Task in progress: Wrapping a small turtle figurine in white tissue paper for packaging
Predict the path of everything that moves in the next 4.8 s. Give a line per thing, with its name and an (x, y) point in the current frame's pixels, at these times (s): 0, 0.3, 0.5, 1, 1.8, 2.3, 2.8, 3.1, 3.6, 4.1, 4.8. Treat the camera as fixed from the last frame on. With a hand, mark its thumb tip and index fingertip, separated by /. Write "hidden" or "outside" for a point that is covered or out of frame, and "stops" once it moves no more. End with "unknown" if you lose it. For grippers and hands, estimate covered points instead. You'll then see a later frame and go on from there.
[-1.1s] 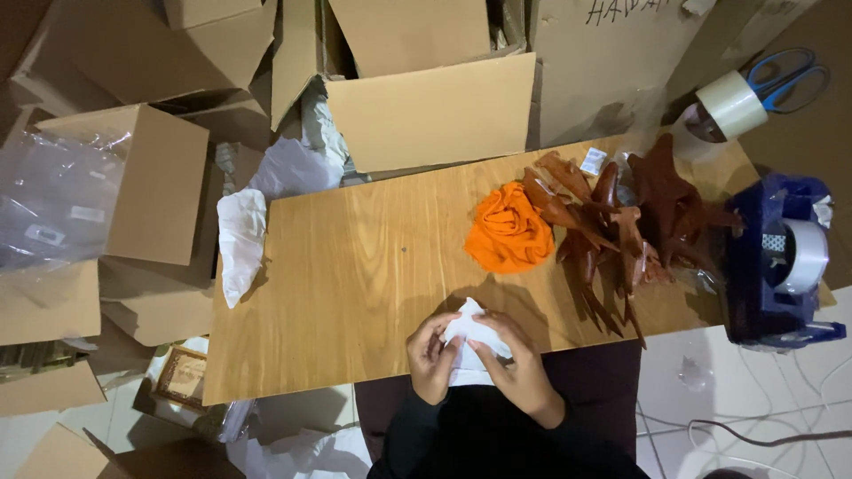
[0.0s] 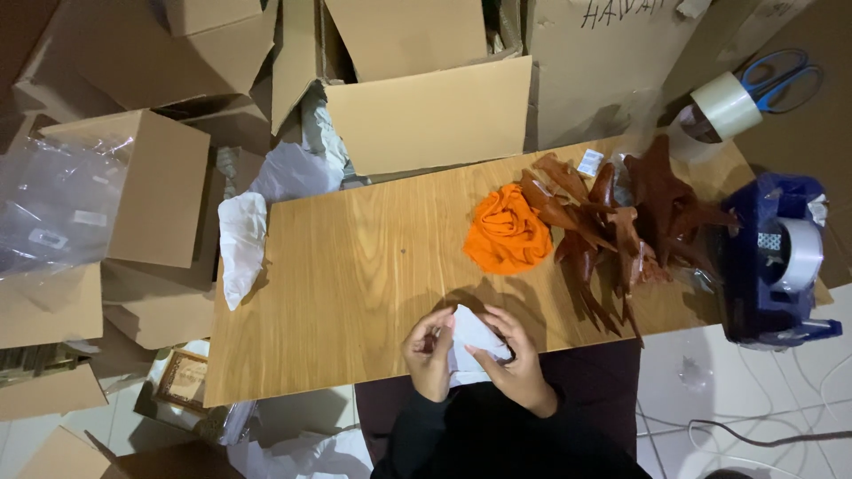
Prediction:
white tissue-wrapped triangular bundle: (474, 346) (468, 351) (469, 349) (470, 322) (460, 305) (293, 240) (278, 236) stops
brown wooden sea-animal figurine: (578, 265) (578, 265) (578, 265) (578, 265) (578, 265) (578, 265) (578, 265) (578, 265) (578, 265) (578, 265) (597, 273)
left hand: (452, 320)/(453, 315) (450, 320)/(452, 320) (442, 319)/(445, 321) (446, 357)/(451, 330) (453, 331)/(429, 298) (283, 259)/(262, 245) (297, 263)/(266, 248) (319, 263)/(287, 234) (322, 260)/(296, 235) (427, 271)/(408, 229) (487, 229)/(492, 230)
right hand: (470, 350)/(484, 312) (467, 355)/(476, 323) (469, 358)/(483, 329) (450, 375)/(443, 364) (467, 332)/(476, 316) (474, 332)/(471, 321) (471, 333)/(467, 330) (470, 336)/(467, 329) (553, 311)/(573, 293) (610, 304)/(603, 271) (614, 320)/(615, 310)

